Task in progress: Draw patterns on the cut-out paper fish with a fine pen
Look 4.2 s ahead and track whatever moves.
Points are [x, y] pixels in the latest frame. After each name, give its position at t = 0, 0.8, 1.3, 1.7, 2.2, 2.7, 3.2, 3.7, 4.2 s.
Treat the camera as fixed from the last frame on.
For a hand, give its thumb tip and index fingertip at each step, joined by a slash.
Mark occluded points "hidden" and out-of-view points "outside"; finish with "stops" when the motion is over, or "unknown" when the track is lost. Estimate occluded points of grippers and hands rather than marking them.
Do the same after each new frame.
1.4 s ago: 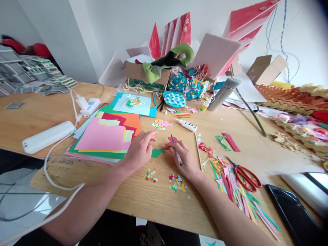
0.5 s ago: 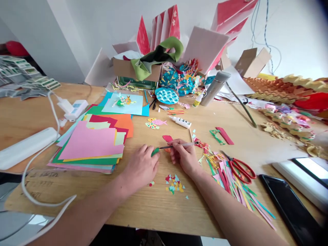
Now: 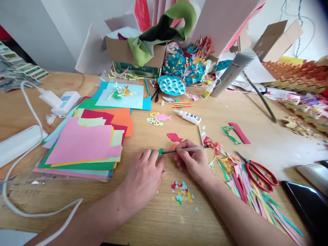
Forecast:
fine pen: [186, 150] [185, 150] [187, 149] [188, 149] [188, 149] [189, 149] [196, 149] [177, 149] [171, 147]
left hand: [163, 171]/[164, 158] [163, 171]/[164, 159] [162, 170]/[163, 160] [162, 170]/[164, 158] [161, 170]/[163, 160] [161, 169]/[162, 159] [162, 168]/[163, 158] [143, 144]/[151, 132] [142, 144]/[150, 134]
right hand: [174, 146]/[177, 151] [172, 147]/[175, 151] [175, 147]/[179, 151] [175, 147]/[180, 151] [177, 147]/[180, 151] [177, 147]/[180, 150] [185, 143]/[186, 148] [168, 150]/[164, 146] [167, 151]/[160, 145]

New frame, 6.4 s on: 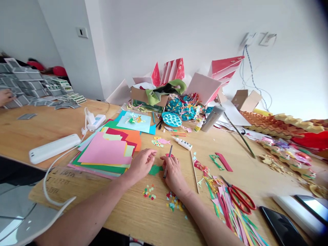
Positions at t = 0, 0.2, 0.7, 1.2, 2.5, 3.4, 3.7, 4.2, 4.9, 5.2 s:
fine pen: [168, 162] [172, 159] [178, 159] [181, 160] [183, 160] [181, 147] [177, 143] [184, 137] [183, 166] [181, 171]
green paper fish: [155, 169] [158, 165] [158, 163] [160, 162] [161, 159] [164, 150] [162, 146] stops
left hand: [153, 157]/[157, 153] [157, 157]/[157, 153] [153, 161]/[156, 153] [155, 159]/[156, 152] [154, 154]/[155, 149] [150, 150]/[149, 142] [150, 149]/[149, 142] [150, 150]/[149, 143] [154, 158]/[158, 155] [156, 167]/[164, 167]
right hand: [168, 168]/[159, 159] [169, 165]/[163, 157] [170, 160]/[169, 155] [169, 160]/[172, 156] [172, 157]/[175, 154] [171, 147]/[174, 145] [168, 142]/[171, 141] [175, 139]/[177, 136] [183, 168]/[174, 165] [183, 173]/[174, 172]

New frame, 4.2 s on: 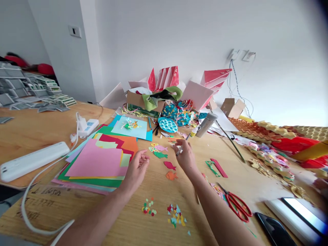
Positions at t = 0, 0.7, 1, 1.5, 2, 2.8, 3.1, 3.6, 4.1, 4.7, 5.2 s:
fine pen: [183, 145] [182, 175] [181, 180] [181, 181] [181, 180] [180, 171] [176, 175] [174, 180] [175, 183] [179, 176] [176, 177]
orange paper fish: [171, 176] [172, 175] [171, 176] [171, 175] [168, 178] [163, 179] [161, 180] [157, 179] [152, 180] hidden hidden
red paper fish: [169, 165] [169, 165] [169, 165] [169, 165] [169, 165] [170, 164] [166, 168] [162, 174] [162, 178] [165, 179] [165, 179]
left hand: [149, 159]/[148, 152] [154, 168]/[158, 164] [155, 178]/[164, 177] [159, 186]/[167, 183] [159, 187]/[166, 182] [163, 186]/[164, 186] [162, 185]/[161, 187] [158, 180]/[156, 184] [150, 180]/[151, 180] [154, 177]/[160, 178] [157, 178]/[164, 176]
right hand: [174, 146]/[175, 143] [182, 177]/[173, 174] [182, 182]/[174, 181] [183, 183]/[175, 181] [178, 181]/[171, 180] [180, 176]/[169, 165] [176, 179]/[165, 169] [175, 183]/[162, 177] [173, 184]/[163, 181] [178, 177]/[170, 173] [216, 159]/[211, 151]

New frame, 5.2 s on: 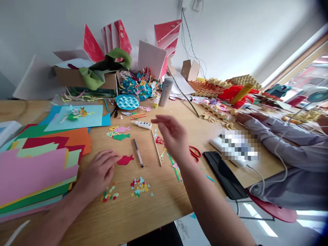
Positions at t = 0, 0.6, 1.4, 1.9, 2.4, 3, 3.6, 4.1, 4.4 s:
red-handled scissors: [194, 152] [189, 153] [191, 152] [191, 152] [191, 152] [190, 151] [188, 143] hidden hidden
right hand: [160, 124]/[155, 117] [193, 151]/[191, 151] [207, 169]/[204, 171] [209, 200]/[205, 193] [191, 212]/[196, 190] [192, 154]/[191, 151] [192, 147]/[188, 144] [178, 151]/[179, 144] [174, 150]/[172, 147]

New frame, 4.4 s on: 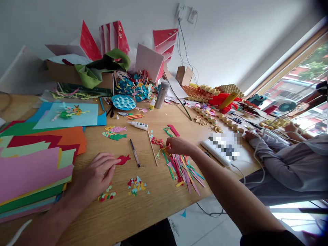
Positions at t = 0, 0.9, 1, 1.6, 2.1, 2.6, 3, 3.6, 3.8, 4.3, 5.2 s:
right hand: [169, 151]/[167, 148] [165, 134]/[163, 134] [165, 135]/[164, 135] [161, 138]/[160, 137] [153, 149]/[156, 150] [171, 146]/[172, 150] [196, 184]/[193, 183] [183, 213]/[189, 193] [183, 214]/[190, 193] [172, 205]/[176, 185] [169, 209]/[172, 187]

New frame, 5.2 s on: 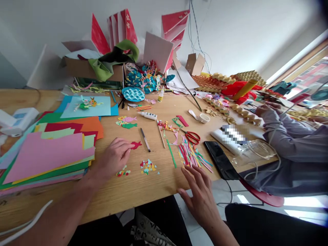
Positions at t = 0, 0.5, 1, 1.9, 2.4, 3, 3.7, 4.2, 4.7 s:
long pink paper strip: [200, 165] [200, 165] [197, 174] [136, 145] [131, 148] [132, 149] [137, 141] [139, 143] [127, 161]
left hand: [128, 148]/[136, 147] [130, 148]/[134, 148] [130, 149]/[135, 148] [132, 145]/[131, 146] [125, 141]/[128, 137] [128, 142]/[134, 136] [128, 137]/[131, 130] [133, 150]/[134, 142] [128, 142]/[131, 142]
right hand: [178, 187]/[181, 169] [188, 193]/[197, 175] [208, 196]/[205, 194] [146, 140]/[149, 142] [142, 154]/[141, 158] [140, 160]/[139, 165] [149, 145]/[148, 149] [150, 136]/[153, 137] [134, 139]/[138, 140]

